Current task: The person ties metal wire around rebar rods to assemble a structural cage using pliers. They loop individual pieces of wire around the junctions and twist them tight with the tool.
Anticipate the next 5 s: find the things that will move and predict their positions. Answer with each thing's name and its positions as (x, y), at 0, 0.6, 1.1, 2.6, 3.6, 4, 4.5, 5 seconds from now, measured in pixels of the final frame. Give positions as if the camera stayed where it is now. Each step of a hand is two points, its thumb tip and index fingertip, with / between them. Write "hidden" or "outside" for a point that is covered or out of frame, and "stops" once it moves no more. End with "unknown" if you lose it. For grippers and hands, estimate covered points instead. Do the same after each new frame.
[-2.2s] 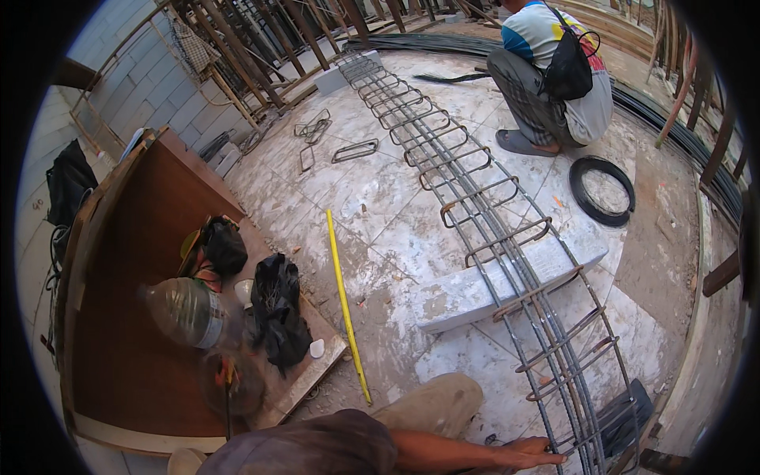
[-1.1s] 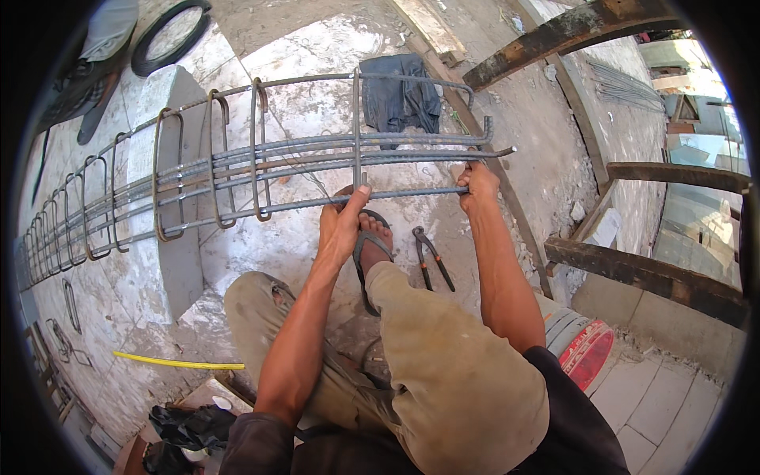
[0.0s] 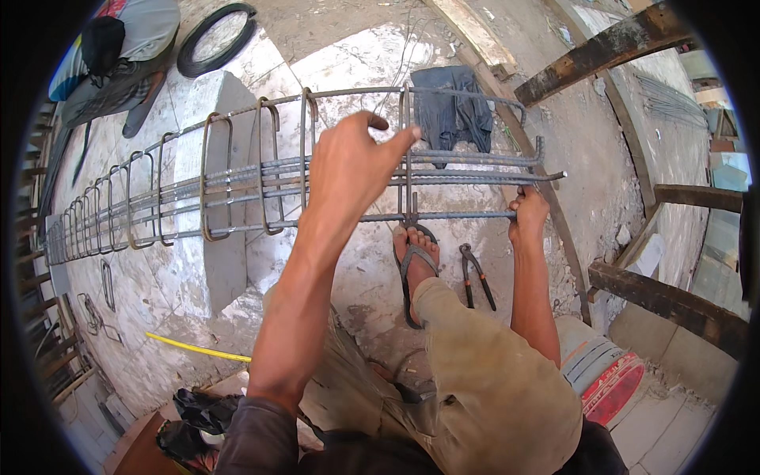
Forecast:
black and orange pincer pliers: (474, 272) (474, 272) (474, 272) (474, 272) (474, 272) (473, 271) (581, 279) (571, 206)
long hooked rebar rod: (368, 218) (401, 221) (397, 216) (293, 243) (347, 222) (367, 220) (367, 220) (462, 214)
left hand: (416, 141)/(381, 144) (417, 122)/(397, 125) (403, 113)/(387, 118) (413, 263)/(398, 263) (395, 253)/(362, 229) (403, 261)/(382, 238) (466, 247)/(462, 232) (505, 205)/(506, 212)
right hand: (525, 181)/(522, 189) (540, 186)/(527, 200) (537, 185)/(520, 189) (532, 185)/(530, 175) (514, 170)/(507, 179) (463, 292)/(480, 274) (562, 270)/(558, 269) (561, 222)/(540, 210)

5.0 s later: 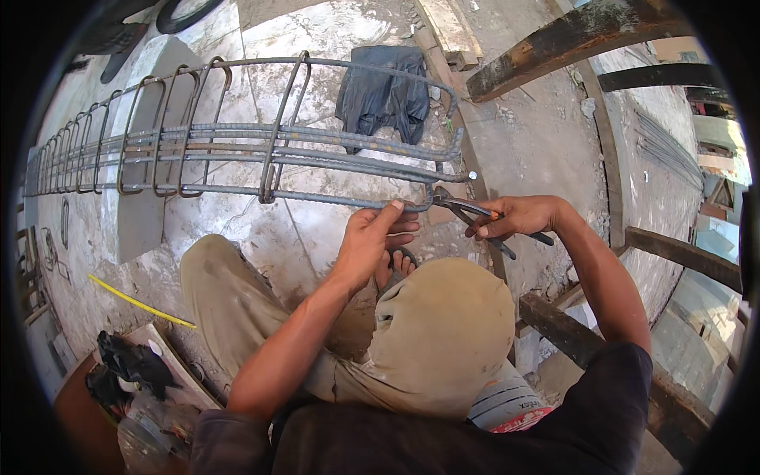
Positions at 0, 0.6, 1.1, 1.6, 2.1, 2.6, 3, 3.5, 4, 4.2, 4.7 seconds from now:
black and orange pincer pliers: (475, 215) (484, 209) (476, 213) (450, 213) (447, 214) (442, 216) (438, 220) (443, 219) (438, 217) (437, 216) (428, 217)
long hooked rebar rod: (306, 197) (323, 193) (322, 192) (303, 197) (312, 202) (316, 201) (310, 206) (308, 200) (308, 201) (312, 202) (251, 196)
rectangular steel stirrup: (283, 128) (283, 128) (283, 128) (283, 128) (288, 144) (294, 152) (292, 158) (302, 149) (297, 150) (296, 147) (283, 82)
left hand: (398, 199)/(409, 210) (398, 205)/(411, 210) (400, 205)/(413, 219) (363, 206)/(347, 188) (321, 63)/(303, 57) (327, 59)/(308, 54) (325, 58)/(305, 55) (332, 55)/(311, 52) (330, 58)/(313, 54) (327, 59)/(310, 53) (338, 114)/(320, 94)
right hand: (480, 235)/(463, 217) (489, 238)/(458, 205) (477, 240)/(474, 237) (459, 229)/(486, 241) (458, 228)/(472, 235) (455, 225)/(463, 231) (456, 229)/(468, 235) (463, 238)/(480, 248) (460, 231)/(473, 237) (455, 228)/(466, 232) (455, 235)/(468, 234)

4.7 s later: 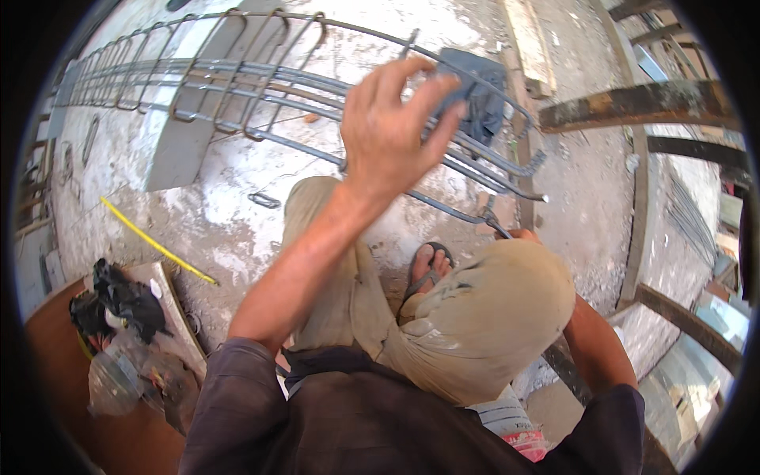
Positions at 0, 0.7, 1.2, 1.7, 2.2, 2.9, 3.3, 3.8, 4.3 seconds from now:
long hooked rebar rod: (327, 158) (311, 147) (376, 172) (373, 173) (378, 170) (397, 174) stops
rectangular steel stirrup: (404, 57) (382, 99) stops
left hand: (446, 106)/(439, 82) (350, 153)/(357, 168) (344, 149)/(355, 160) (346, 153)/(353, 165) (351, 152)/(354, 164) (361, 158)/(343, 152) (361, 153)/(348, 157) (362, 158)/(339, 165) (367, 158)/(345, 168)
right hand: (498, 249)/(507, 251) (508, 246)/(517, 251) (506, 250)/(516, 251) (505, 247)/(515, 250) (510, 251)/(515, 249) (513, 255)/(518, 252) (513, 254)/(518, 252) (513, 253)/(517, 250) (518, 246)/(523, 248)

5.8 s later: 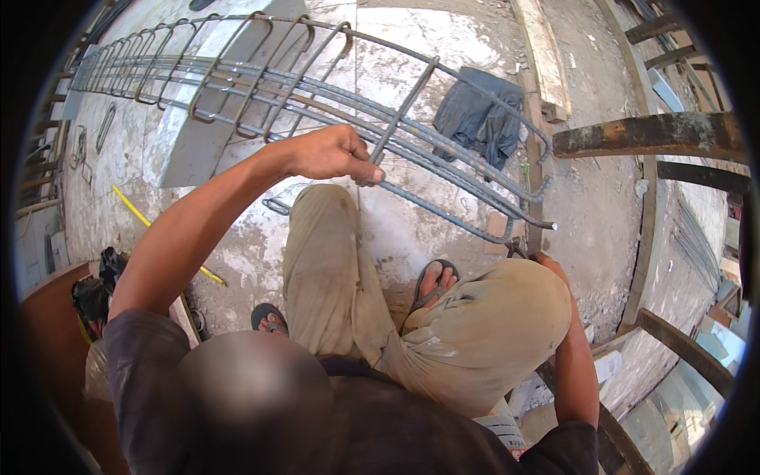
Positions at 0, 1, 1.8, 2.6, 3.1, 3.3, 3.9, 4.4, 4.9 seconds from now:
black and orange pincer pliers: (518, 251) (496, 283) (496, 283) (496, 283) (496, 283) (496, 283) hidden hidden hidden
long hooked rebar rod: (404, 194) (313, 157) stops
rectangular steel stirrup: (403, 113) (417, 120) (403, 121) (396, 120) (414, 120) (412, 124) (422, 110) (387, 105) (364, 118)
piece of thin tie wire: hidden hidden hidden (348, 183) (317, 234) (378, 245) hidden hidden (269, 213)
left hand: (383, 178)/(359, 183) (400, 179)/(384, 180) (395, 182)/(375, 183) (387, 177)/(364, 177) (401, 173)/(375, 171) (397, 172)/(375, 173) (398, 180)/(374, 183) (384, 167)/(369, 151) (263, 177)/(289, 164)
right hand: (527, 269)/(536, 260) (440, 96)/(451, 98) (427, 114)/(435, 124) (349, 185)/(347, 186) (316, 263)/(312, 261) (367, 239)/(361, 231) (442, 164)/(427, 164) (418, 185)/(408, 182) (275, 225)/(288, 215)

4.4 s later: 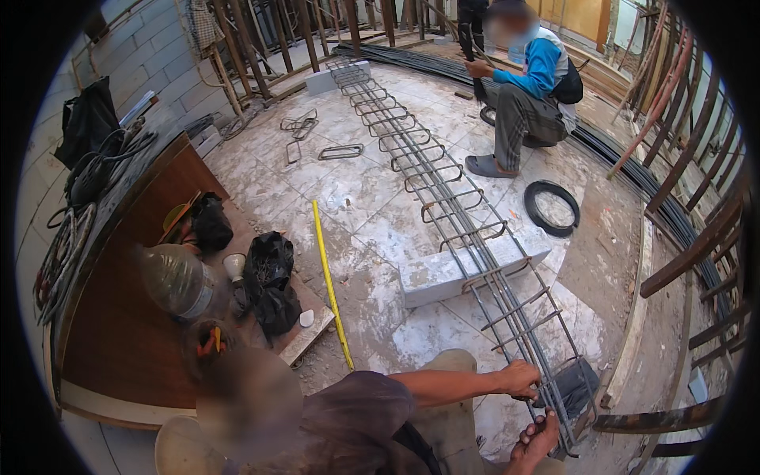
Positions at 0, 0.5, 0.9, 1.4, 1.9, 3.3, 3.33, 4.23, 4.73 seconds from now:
piece of thin tie wire: hidden (505, 386) (518, 412) (475, 386) (505, 381) (524, 399) (525, 399) (521, 405) (518, 407)
left hand: (538, 396)/(534, 383) (523, 374)/(530, 375) (506, 413)/(509, 414) (477, 387)/(480, 388) (499, 382)/(505, 381) (522, 400)/(524, 400) stops
right hand: (555, 413)/(549, 409) (503, 393)/(502, 390) (536, 404)/(535, 399) (551, 399)/(552, 398) (520, 365)/(517, 377) (536, 398)/(537, 397) (536, 398)/(537, 397) (527, 406)/(526, 403) (531, 405)/(534, 397)

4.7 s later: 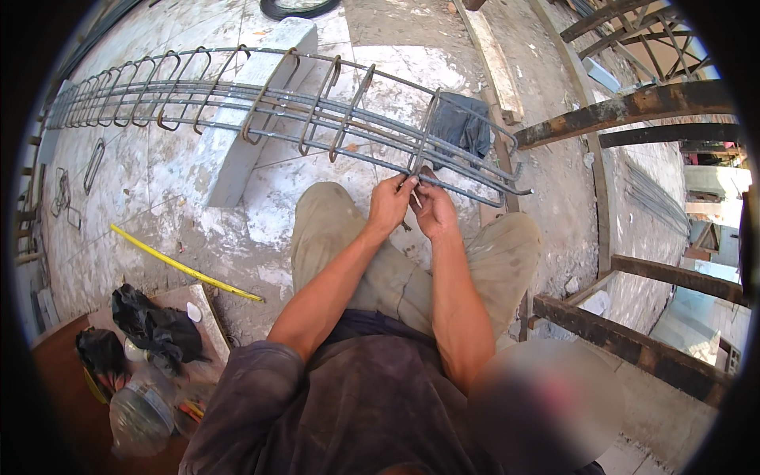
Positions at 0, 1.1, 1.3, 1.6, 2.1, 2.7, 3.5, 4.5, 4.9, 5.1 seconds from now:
piece of thin tie wire: (416, 191) (418, 185) (413, 185) (414, 190) (409, 185) (414, 184) (403, 189) (394, 182) stops
left hand: (415, 178)/(412, 183) (415, 185)/(407, 183) (407, 182)/(406, 182) (415, 192)/(412, 189) (391, 182)/(389, 173) (410, 180)/(414, 188) (413, 190)/(398, 192) (404, 185)/(392, 181) (401, 188)/(388, 189) (401, 190)/(389, 193)
right hand: (426, 179)/(422, 168) (429, 187)/(432, 189) (418, 188)/(420, 191) (416, 191)/(419, 194) (417, 184)/(407, 188) (430, 193)/(437, 179) (392, 204)/(389, 196) (485, 276)/(507, 272) (492, 260)/(504, 245) (491, 261)/(501, 245)

